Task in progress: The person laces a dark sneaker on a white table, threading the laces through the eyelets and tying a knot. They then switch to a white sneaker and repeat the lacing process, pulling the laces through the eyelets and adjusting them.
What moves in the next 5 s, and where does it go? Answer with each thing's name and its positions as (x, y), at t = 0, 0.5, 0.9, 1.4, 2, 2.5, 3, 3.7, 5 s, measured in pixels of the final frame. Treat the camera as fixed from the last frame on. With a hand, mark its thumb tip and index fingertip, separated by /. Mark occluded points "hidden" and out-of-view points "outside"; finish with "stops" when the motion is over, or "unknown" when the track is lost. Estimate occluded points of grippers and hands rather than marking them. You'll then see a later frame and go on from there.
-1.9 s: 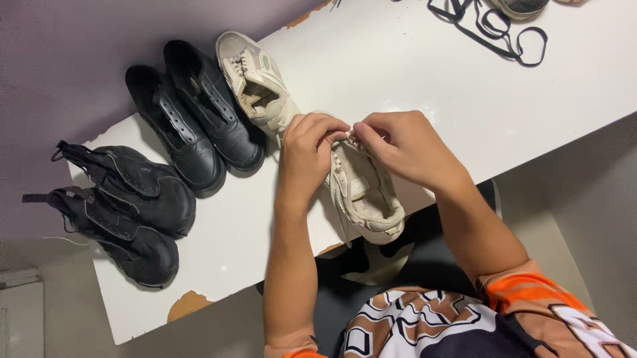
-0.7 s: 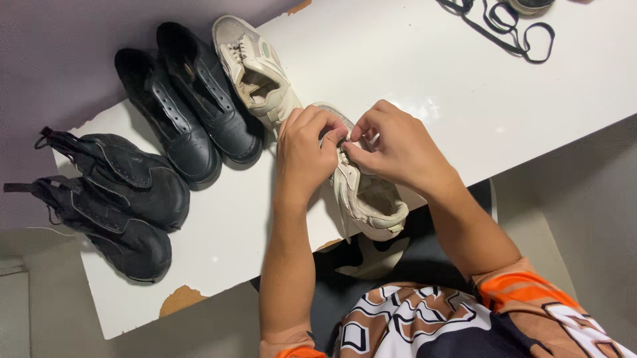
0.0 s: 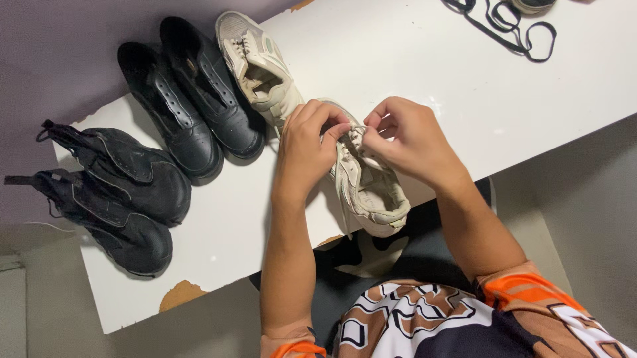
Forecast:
off-white shoelace: (356, 132) (385, 119) (400, 129) (356, 131) (416, 111) (369, 126) (393, 137) (434, 113) (345, 132)
left hand: (347, 125)/(342, 123) (344, 139)/(346, 120) (341, 137)/(348, 116) (342, 140)/(350, 116) (339, 137)/(349, 116) (341, 137)/(348, 117) (354, 140)/(364, 131) (328, 97)/(318, 112) (341, 175)/(327, 143)
right hand: (369, 133)/(374, 129) (485, 86)/(483, 86) (481, 83)/(484, 82) (366, 135)/(372, 124) (476, 78)/(479, 78) (366, 130)/(369, 116) (429, 138)/(429, 156) outside/(614, 180) (365, 138)/(356, 127)

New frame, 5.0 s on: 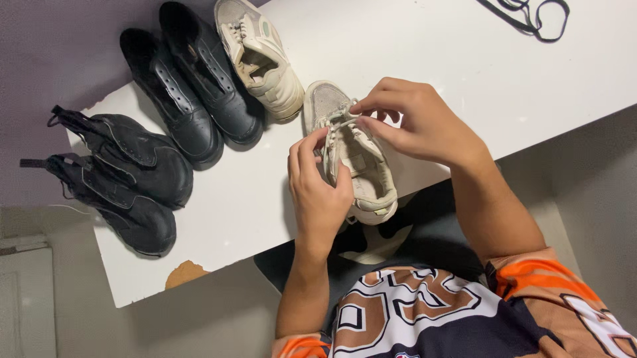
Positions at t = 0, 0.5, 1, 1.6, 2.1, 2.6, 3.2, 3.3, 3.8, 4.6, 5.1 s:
off-white shoelace: (342, 117) (349, 115) (322, 123) (322, 125) stops
left hand: (339, 162)/(324, 129) (327, 146)/(314, 127) (326, 148)/(316, 137) (322, 151)/(314, 138) (323, 150)/(316, 137) (322, 151)/(316, 139) (323, 151)/(318, 139) stops
right hand: (363, 124)/(354, 113) (359, 130)/(363, 118) (321, 121)/(308, 112) (320, 122)/(315, 118) (320, 119)/(315, 117) (322, 122)/(316, 118) (317, 128)/(309, 120) (320, 128)/(315, 118) (326, 124)/(322, 118) (337, 126)/(332, 116) (336, 132)/(330, 121)

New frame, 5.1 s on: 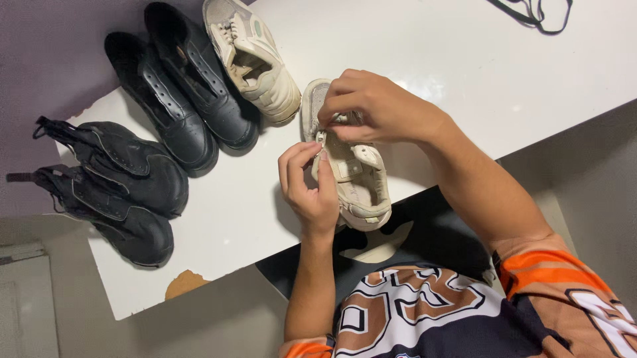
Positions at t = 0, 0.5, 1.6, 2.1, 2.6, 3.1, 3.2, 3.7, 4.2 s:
off-white sneaker: (345, 156) (347, 158) (340, 157) (339, 164) (336, 164) (341, 163) (341, 163) (341, 163) (335, 170)
off-white shoelace: (321, 131) (320, 136) (326, 148) (327, 194) (339, 220) (343, 213) (336, 199) (314, 144) (311, 160)
left hand: (323, 157)/(318, 147) (323, 158)/(317, 148) (331, 162)/(324, 152) (338, 172)/(335, 166) (339, 281)/(342, 268) (316, 261)/(341, 249) (311, 225)/(319, 211) (302, 161)/(297, 152) (284, 166)/(274, 134)
right hand: (334, 135)/(328, 124) (334, 142)/(324, 132) (402, 246)/(399, 266) (374, 276)/(367, 278) (344, 188)/(324, 178) (346, 162)/(345, 125) (340, 172)/(343, 121) (354, 147)/(346, 122) (363, 201)/(357, 202)

